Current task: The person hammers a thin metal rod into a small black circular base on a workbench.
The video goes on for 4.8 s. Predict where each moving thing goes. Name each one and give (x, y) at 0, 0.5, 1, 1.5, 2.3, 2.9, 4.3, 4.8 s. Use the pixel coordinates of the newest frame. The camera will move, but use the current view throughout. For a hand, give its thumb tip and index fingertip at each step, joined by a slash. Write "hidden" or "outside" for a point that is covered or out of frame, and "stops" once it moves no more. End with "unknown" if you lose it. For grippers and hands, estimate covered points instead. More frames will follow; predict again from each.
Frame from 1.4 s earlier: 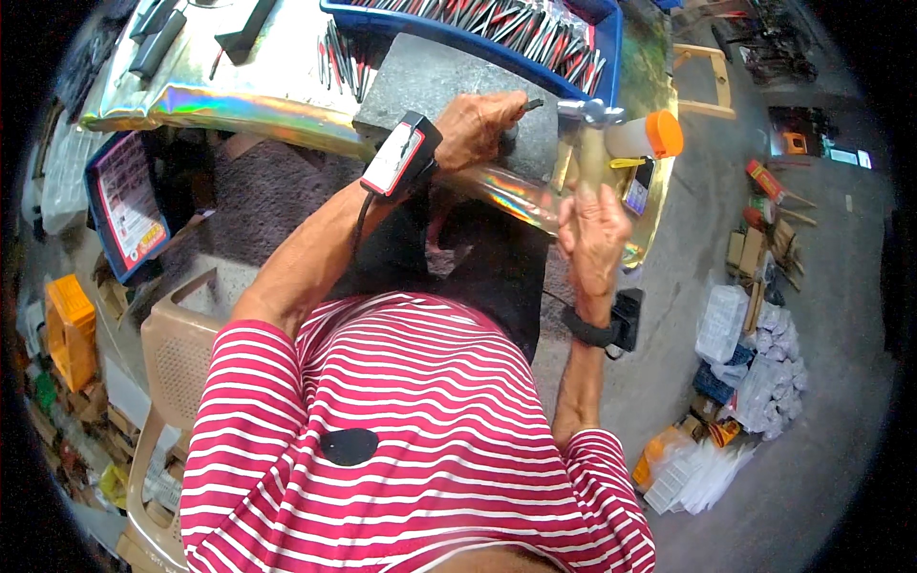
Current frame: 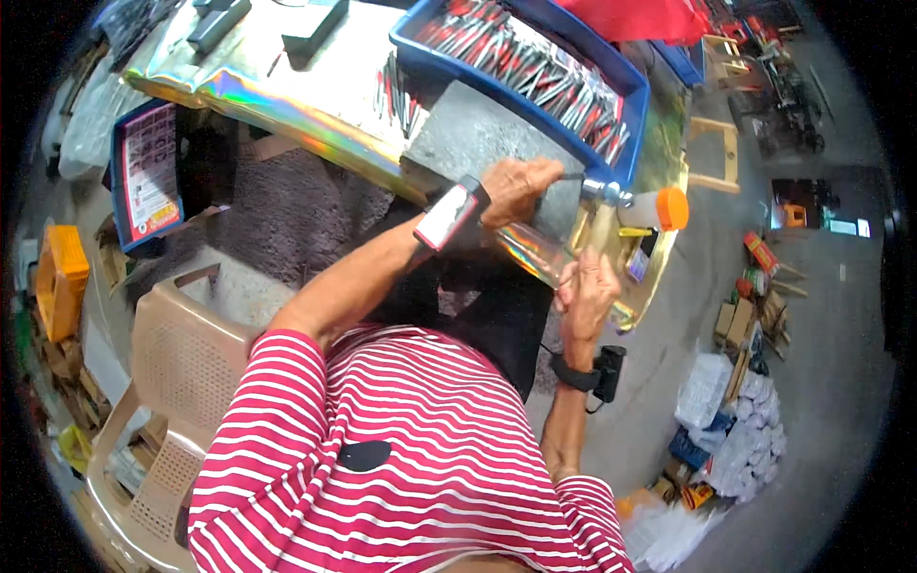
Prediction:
wooden-handled hammer: (599, 226) (562, 229) (561, 232) (559, 238) (556, 231) stops
slim red and black metal tool: (559, 178) (508, 68) hidden hidden hidden hidden hidden hidden
slim red and black metal tool: hidden hidden hidden hidden hidden (345, 87) (379, 124) (380, 135)
left hand: (539, 192)/(553, 178) (506, 86)/(507, 74) (478, 33)/(467, 39) (363, 88)/(359, 85) (356, 97)/(347, 86) (357, 98)/(349, 91) (396, 145)/(393, 136) (396, 157)/(395, 148)
right hand: (595, 248)/(577, 259) (562, 241)/(540, 247) (558, 243)/(537, 250) (571, 245)/(534, 251) (592, 270)/(585, 270) (600, 248)/(598, 249) (593, 241)/(598, 244) (601, 244)/(593, 250)

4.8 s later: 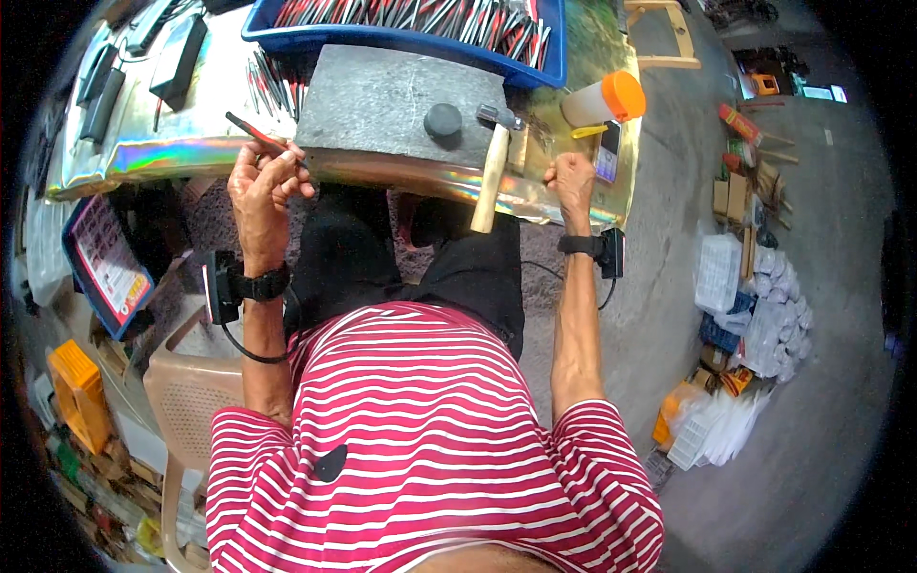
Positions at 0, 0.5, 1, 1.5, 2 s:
slim red and black metal tool: (262, 138) (276, 137) (294, 142) (301, 145) (334, 134)
left hand: (285, 152)/(283, 142) (302, 155)/(299, 146) (319, 162)/(316, 153) (323, 165)/(322, 155) (358, 158)/(355, 149)
right hand: (559, 155)/(553, 164) (551, 162)/(551, 161) (544, 160)/(548, 156) (533, 161)/(534, 153) (499, 170)/(501, 162)

